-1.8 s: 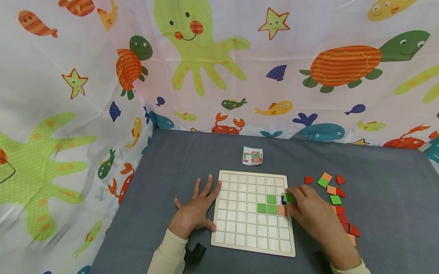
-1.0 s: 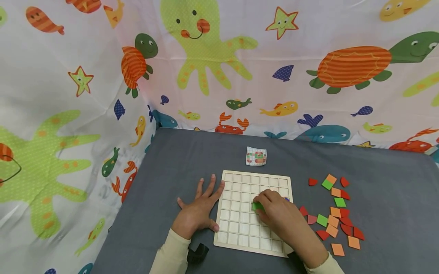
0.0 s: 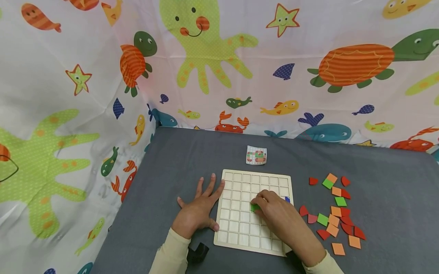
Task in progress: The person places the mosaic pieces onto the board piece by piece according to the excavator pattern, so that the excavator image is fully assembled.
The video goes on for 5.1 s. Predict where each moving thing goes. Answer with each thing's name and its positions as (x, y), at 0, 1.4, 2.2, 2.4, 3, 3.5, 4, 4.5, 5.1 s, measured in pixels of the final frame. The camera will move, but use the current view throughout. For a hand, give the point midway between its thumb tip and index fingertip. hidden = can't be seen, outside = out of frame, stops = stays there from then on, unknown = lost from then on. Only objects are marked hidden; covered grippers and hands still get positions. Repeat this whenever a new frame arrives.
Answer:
right hand: (255, 208) (260, 202) (308, 185) (316, 185) (334, 196) (340, 201) (341, 202) (342, 204) (334, 198)

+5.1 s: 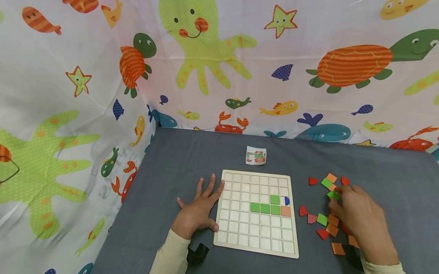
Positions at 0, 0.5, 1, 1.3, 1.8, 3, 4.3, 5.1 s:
green square tile: (333, 196) (304, 191) (274, 192) (264, 194) (258, 196) stops
right hand: (333, 198) (304, 193) (276, 193) (265, 195) (260, 196) (255, 198) (295, 194) (302, 212)

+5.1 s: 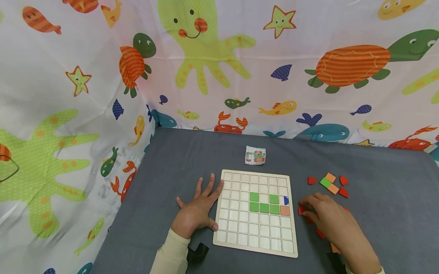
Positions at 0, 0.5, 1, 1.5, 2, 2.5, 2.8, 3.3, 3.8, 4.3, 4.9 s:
red quarter-circle tile: (301, 210) (300, 204) (298, 202) (295, 199) (276, 194) (263, 197) stops
right hand: (301, 211) (300, 205) (298, 202) (296, 198) (279, 195) (265, 197) stops

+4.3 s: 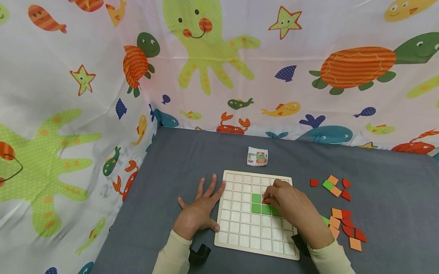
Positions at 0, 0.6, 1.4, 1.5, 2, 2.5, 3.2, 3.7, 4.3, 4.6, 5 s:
red quarter-circle tile: (314, 183) (314, 183) (314, 183) (314, 183) (314, 183) (313, 182) (307, 184) (289, 191) (268, 202) (262, 213) (257, 217)
right hand: (266, 200) (269, 200) (300, 192) (304, 190) (311, 184) (310, 182) (303, 185) (289, 191) (273, 205) (265, 214) (259, 217)

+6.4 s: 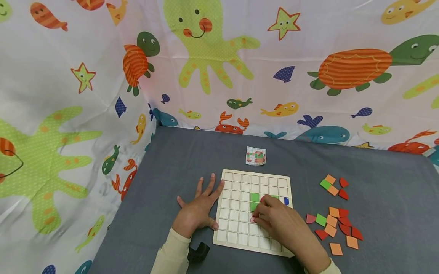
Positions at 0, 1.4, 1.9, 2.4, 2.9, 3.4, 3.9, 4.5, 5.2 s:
orange square tile: (334, 212) hidden (332, 211) (333, 211) (325, 207) (319, 206) (298, 210) (272, 221) (265, 220)
right hand: (254, 219) (309, 208) (330, 211) (333, 212) (324, 209) (319, 208) (298, 210) (273, 221) (267, 221)

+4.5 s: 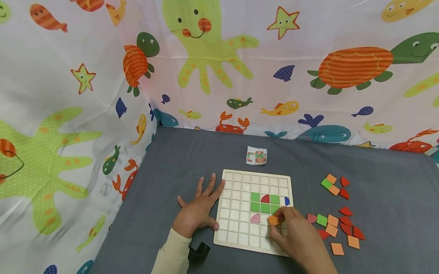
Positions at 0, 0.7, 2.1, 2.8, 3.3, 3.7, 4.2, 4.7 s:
right hand: (274, 221) (268, 221) (266, 222) (271, 219) (300, 215) (323, 219) (333, 222) (333, 222)

